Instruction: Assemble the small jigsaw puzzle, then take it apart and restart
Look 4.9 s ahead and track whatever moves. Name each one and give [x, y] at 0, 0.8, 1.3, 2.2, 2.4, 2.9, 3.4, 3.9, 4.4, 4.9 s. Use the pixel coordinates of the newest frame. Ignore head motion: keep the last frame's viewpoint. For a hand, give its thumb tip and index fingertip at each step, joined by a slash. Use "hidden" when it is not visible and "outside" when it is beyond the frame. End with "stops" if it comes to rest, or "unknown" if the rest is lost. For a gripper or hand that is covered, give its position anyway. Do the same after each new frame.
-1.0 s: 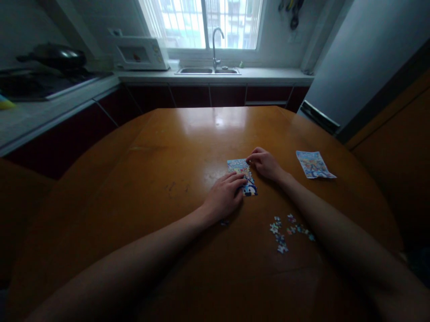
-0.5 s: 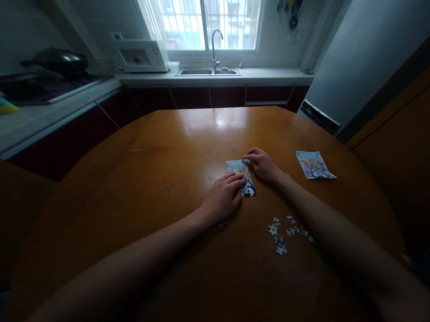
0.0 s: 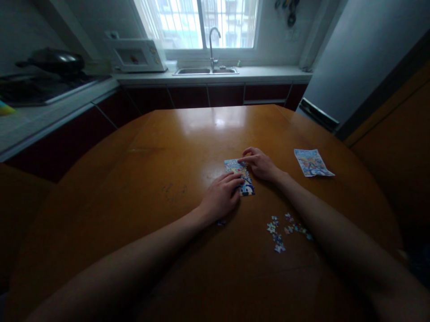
blue-green puzzle piece: [309, 236] [309, 236] [309, 236] [307, 223] [293, 193] [247, 180] [252, 183] [251, 186] [251, 160] [247, 163]
left hand: [239, 190]/[247, 182] [239, 190]/[247, 183] [238, 190]/[246, 183] [238, 188]/[246, 183] [239, 189]/[246, 184] [248, 190]/[246, 182] [246, 190]/[247, 186] [246, 190]/[247, 186] [238, 189]/[245, 177] [239, 191]/[245, 179]
right hand: [248, 163]/[237, 163] [252, 157]/[245, 159] [267, 161]/[260, 161] [313, 224]/[310, 229] [292, 194]/[293, 196] [246, 183]/[248, 181] [255, 187]/[251, 185] [254, 191]/[251, 193] [252, 159]/[252, 161] [247, 162]/[247, 165]

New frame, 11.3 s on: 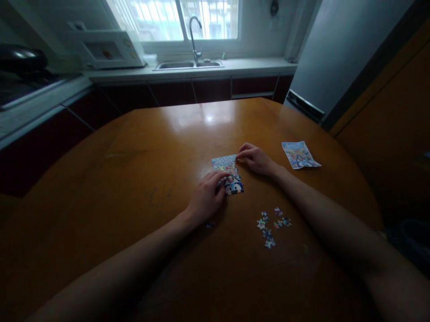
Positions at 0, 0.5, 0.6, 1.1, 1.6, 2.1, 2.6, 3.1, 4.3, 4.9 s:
white and green puzzle piece: [261, 224] [261, 224] [261, 224] [261, 224] [261, 224] [260, 224] [259, 229] [258, 233] [223, 172] [222, 171]
left hand: [223, 184]/[231, 176] [223, 183]/[230, 178] [223, 183]/[231, 179] [223, 184]/[231, 181] [252, 223]/[256, 212] [258, 232]/[265, 219] [261, 243]/[264, 225] [258, 236]/[257, 231] [223, 177]/[219, 172] [221, 175]/[220, 172]
right hand: [240, 159]/[236, 162] [239, 159]/[235, 162] [240, 158]/[235, 161] [240, 156]/[236, 160] [240, 157]/[237, 160] [239, 157]/[236, 160] [239, 158]/[237, 161] [240, 158]/[237, 160] [225, 170]/[224, 167] [224, 174]/[223, 169]

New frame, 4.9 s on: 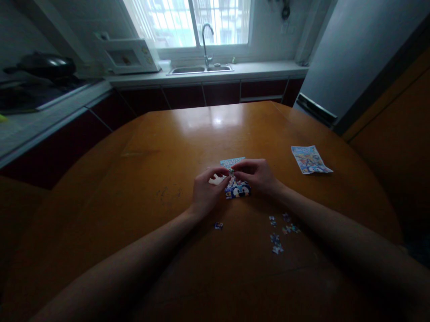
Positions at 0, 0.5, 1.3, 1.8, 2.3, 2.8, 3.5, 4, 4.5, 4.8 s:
white and green puzzle piece: [231, 173] [231, 173] [246, 165] [244, 165] [245, 165] [245, 166] [246, 163] [244, 165] stops
left hand: [230, 177]/[228, 173] [230, 177]/[229, 173] [232, 185]/[238, 178] stops
right hand: [233, 175]/[231, 171] [235, 177]/[231, 176] [246, 164]/[246, 167] [245, 165]/[243, 168] [247, 164]/[244, 169] [249, 163]/[245, 168] [249, 162]/[244, 163] [248, 164]/[244, 168] stops

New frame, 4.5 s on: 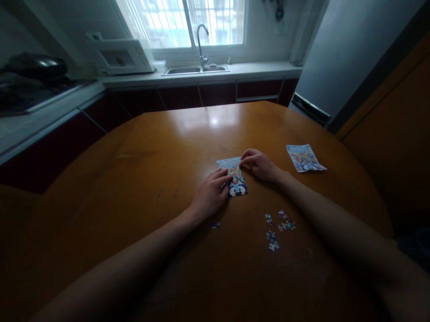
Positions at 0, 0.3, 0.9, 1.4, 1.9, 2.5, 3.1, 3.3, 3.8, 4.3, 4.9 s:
blue and white puzzle piece: [269, 218] [269, 218] [269, 218] [269, 218] [269, 218] [269, 218] [270, 220] hidden hidden hidden [233, 178]
left hand: [227, 186]/[233, 177] [227, 185]/[234, 177] [227, 185]/[233, 177] [227, 185]/[233, 178] [235, 191]/[245, 182] [264, 256]/[274, 228] [257, 233]/[275, 227] [259, 234]/[276, 229] [256, 232]/[262, 229] [251, 227]/[252, 228] [232, 181]/[235, 181]

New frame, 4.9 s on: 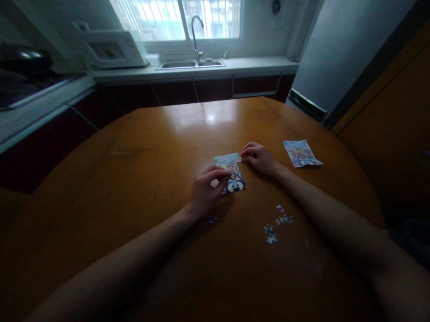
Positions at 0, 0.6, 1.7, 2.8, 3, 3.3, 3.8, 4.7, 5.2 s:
blue and white puzzle piece: [230, 174] [227, 169] [227, 167] [239, 164] stops
left hand: [230, 176]/[233, 176] [226, 172]/[224, 171] [224, 170]/[224, 167] [229, 182]/[234, 173] stops
right hand: [245, 156]/[241, 159] [232, 175]/[230, 169] [234, 168]/[231, 169] [241, 163]/[240, 167] [242, 163]/[241, 168] [246, 159]/[241, 162] [246, 161]/[241, 166] stops

